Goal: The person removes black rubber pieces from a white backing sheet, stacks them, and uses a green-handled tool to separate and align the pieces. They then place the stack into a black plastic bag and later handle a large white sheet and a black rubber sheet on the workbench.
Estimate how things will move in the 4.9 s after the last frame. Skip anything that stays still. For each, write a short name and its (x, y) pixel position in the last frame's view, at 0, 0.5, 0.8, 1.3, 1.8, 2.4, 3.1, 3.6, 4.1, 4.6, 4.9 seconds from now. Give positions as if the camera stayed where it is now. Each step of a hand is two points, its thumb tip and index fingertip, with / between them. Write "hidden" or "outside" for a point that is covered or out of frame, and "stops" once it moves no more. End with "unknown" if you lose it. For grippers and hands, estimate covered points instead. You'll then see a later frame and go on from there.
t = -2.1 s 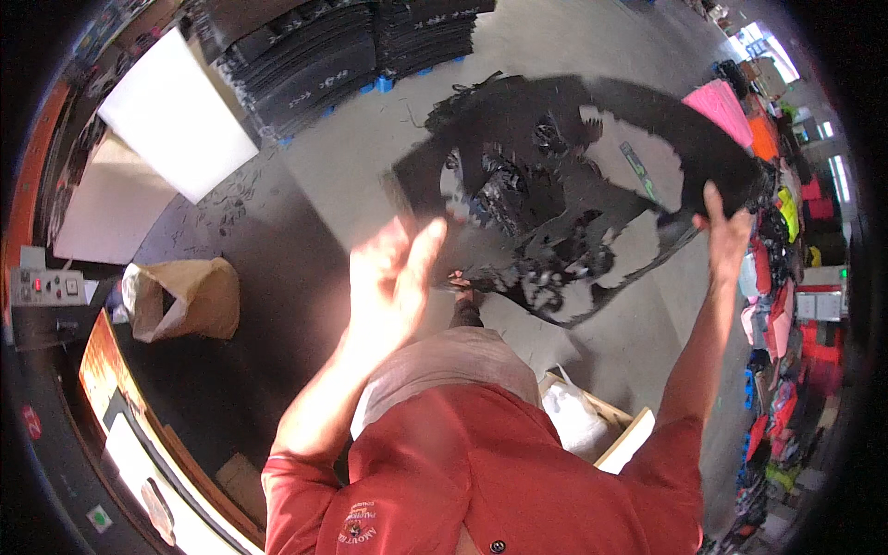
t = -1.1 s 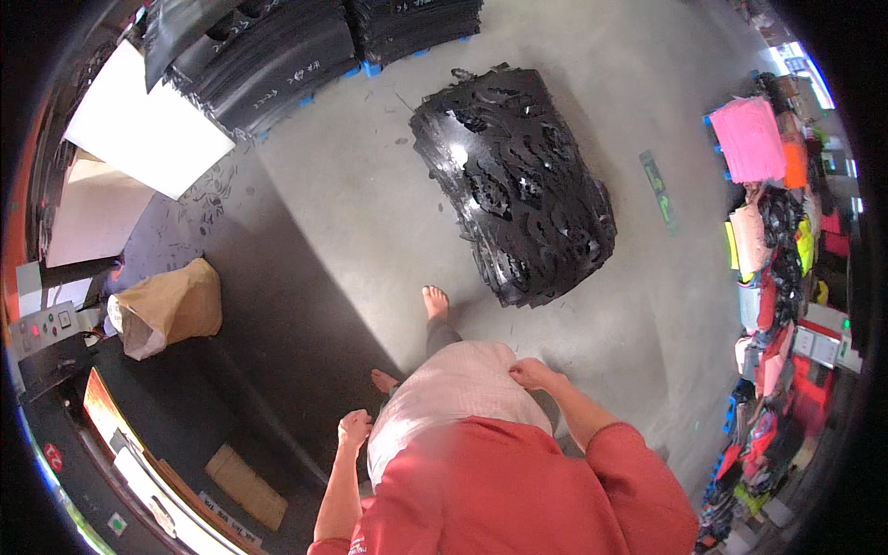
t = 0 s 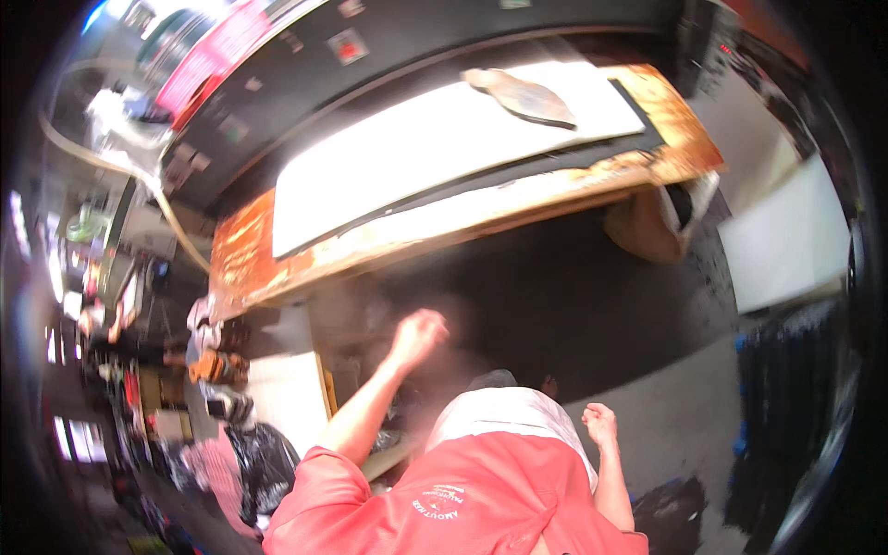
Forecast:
green air blow gun with hose: hidden hidden hidden (248, 238) (317, 251) (336, 237) (267, 174) (304, 139) (308, 163) (305, 127) (316, 130)
left hand: (437, 326)/(441, 327) (267, 301)/(262, 311) (248, 318)/(262, 320) (188, 254)/(221, 243) (290, 239)/(327, 211) (298, 188)/(331, 181) (240, 160)/(260, 173) (280, 120)/(299, 133) (284, 142)/(304, 159) (276, 107)/(294, 118) (292, 106)/(309, 121)
right hand: (585, 412)/(586, 407) (557, 362)/(558, 360) (503, 319)/(507, 314) (322, 321)/(320, 282) (313, 281)/(313, 273) (340, 278)/(351, 241) (483, 200)/(489, 180) (487, 200)/(486, 185) stops

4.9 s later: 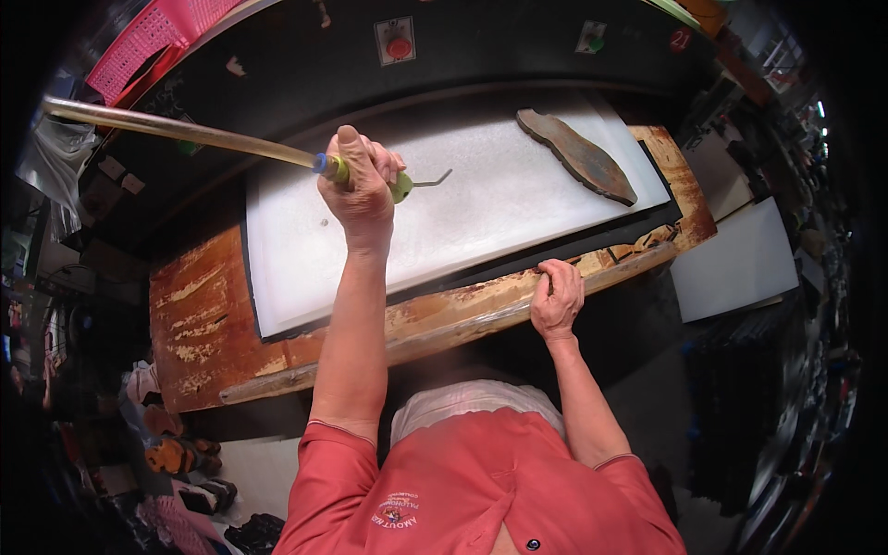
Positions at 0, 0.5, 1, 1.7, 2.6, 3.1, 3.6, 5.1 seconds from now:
green air blow gun with hose: (387, 182) (395, 124) (434, 147) (343, 200) (484, 145) (566, 134) (500, 121) (475, 178)
brown sole-shaped slab: (579, 157) (579, 157) (579, 157) (579, 157) (643, 161) (670, 177) stops
left hand: (349, 128)/(368, 159) (355, 68)/(377, 93) (405, 87)/(425, 118) (293, 153)/(320, 178) (438, 96)/(456, 124) (542, 87)/(548, 119) (458, 70)/(478, 98) (421, 133)/(443, 167)
right hand: (547, 276)/(543, 266) (545, 276)/(543, 267) (545, 277)/(542, 269) (581, 220)/(601, 198) (644, 208)/(651, 172) (659, 217)/(673, 193) stops

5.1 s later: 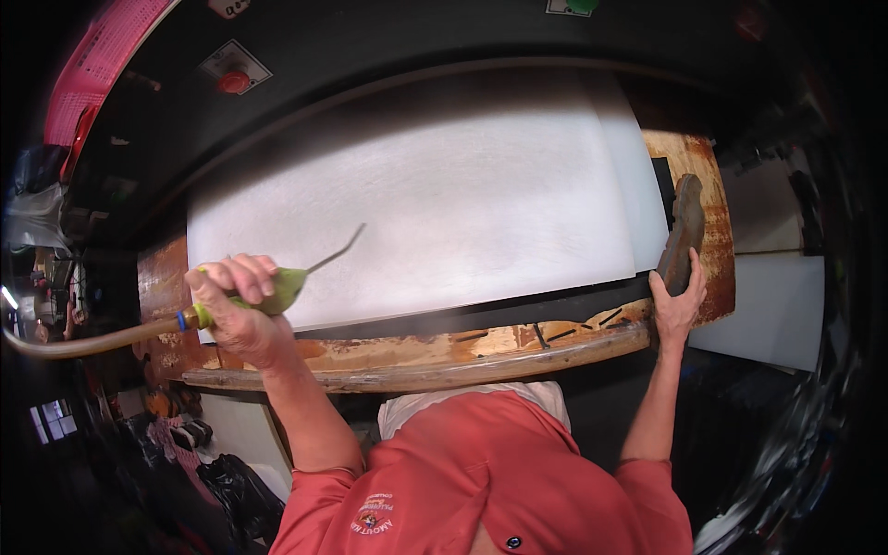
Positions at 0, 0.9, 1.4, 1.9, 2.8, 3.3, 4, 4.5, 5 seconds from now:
green air blow gun with hose: (272, 291) (235, 260) (165, 287) (176, 221) (177, 268) (173, 296) (176, 305) (211, 364) (238, 378)
left hand: (185, 277)/(227, 293) (154, 265)/(200, 266) (112, 280)/(143, 280) (120, 207)/(152, 208) (130, 246)/(159, 254) (130, 277)/(158, 285) (134, 290)/(154, 267) (195, 325)/(207, 335) (232, 365)/(243, 376)

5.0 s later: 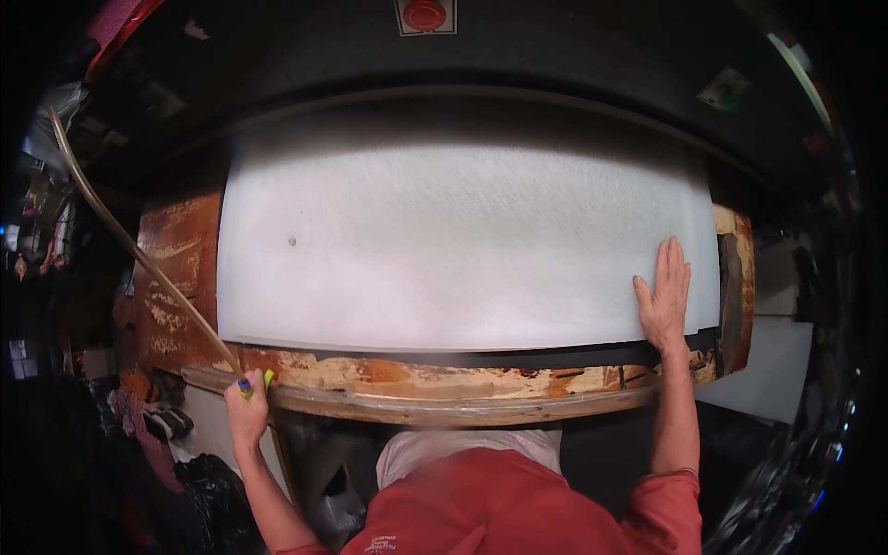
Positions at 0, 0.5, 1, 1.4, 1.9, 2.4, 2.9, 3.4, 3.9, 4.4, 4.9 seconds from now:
left hand: (256, 370)/(265, 385) (259, 372)/(271, 392) (256, 361)/(269, 383) (257, 360)/(269, 380) (263, 353)/(280, 373) (260, 341)/(276, 350) (259, 336)/(270, 350) (240, 349)/(250, 365) (232, 357)/(242, 370) stops
right hand: (639, 280)/(666, 243) (648, 296)/(668, 253) (585, 155)/(610, 129) (542, 112)/(571, 90) (546, 114)/(559, 90) (504, 253)/(519, 201) (494, 286)/(518, 232) (506, 275)/(528, 217) (514, 273)/(517, 229) (518, 282)/(503, 248) (490, 294)/(498, 252)

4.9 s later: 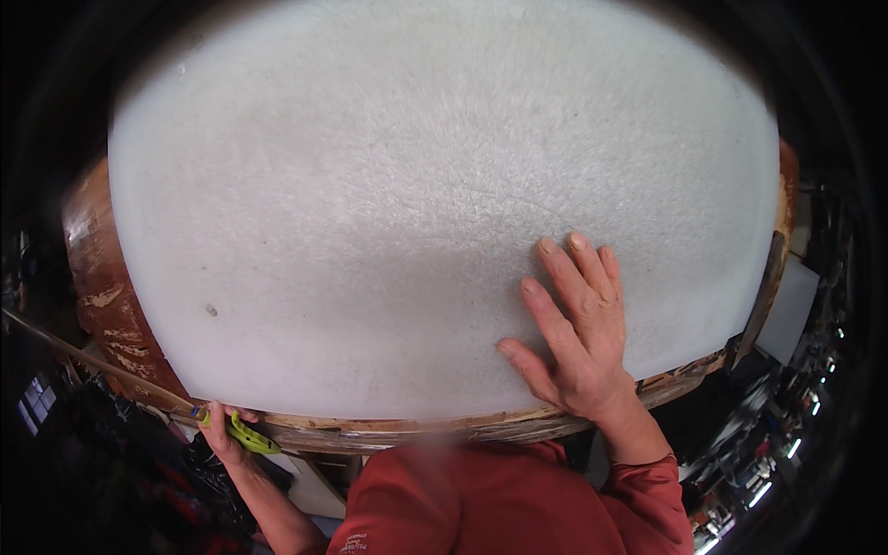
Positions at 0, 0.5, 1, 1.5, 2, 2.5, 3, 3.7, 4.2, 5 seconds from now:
green air blow gun with hose: (246, 434) (244, 431) (244, 429) (243, 426) (243, 425) (244, 422) (236, 455) (232, 532) (190, 504) (228, 541)
left hand: (210, 400)/(226, 410) (212, 396)/(227, 407) (210, 393)/(225, 403) (208, 390)/(222, 399) (206, 388)/(222, 398) (210, 387)/(225, 393) (198, 430)/(226, 413) (159, 540)/(160, 528) (143, 526)/(150, 502) outside/(188, 532)
right hand: (510, 340)/(526, 285) (563, 304)/(615, 227) (724, 229)/(755, 222) (731, 225)/(753, 224) (738, 228)/(757, 229) (709, 216)/(745, 202) (605, 291)/(663, 243) (552, 367)/(585, 342) (556, 348)/(597, 324) (489, 304)/(550, 240)

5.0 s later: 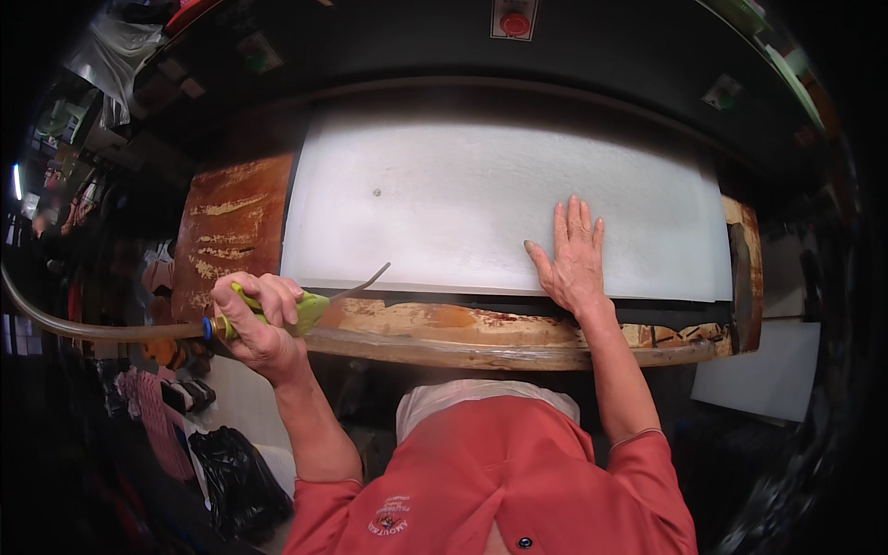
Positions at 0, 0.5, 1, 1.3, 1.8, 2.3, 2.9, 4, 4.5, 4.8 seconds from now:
green air blow gun with hose: (291, 314) (331, 270) outside outside outside hidden hidden hidden hidden hidden
left hand: (212, 294)/(255, 287) (270, 224)/(314, 211) unknown
right hand: (533, 245)/(563, 206) (539, 244)/(569, 208) (538, 247)/(565, 213) (529, 249)/(560, 216) (518, 238)/(548, 209) (522, 232)/(550, 208) (611, 415)/(615, 408) (693, 460)/(691, 458) (715, 475)/(712, 473) (720, 492)/(717, 490)

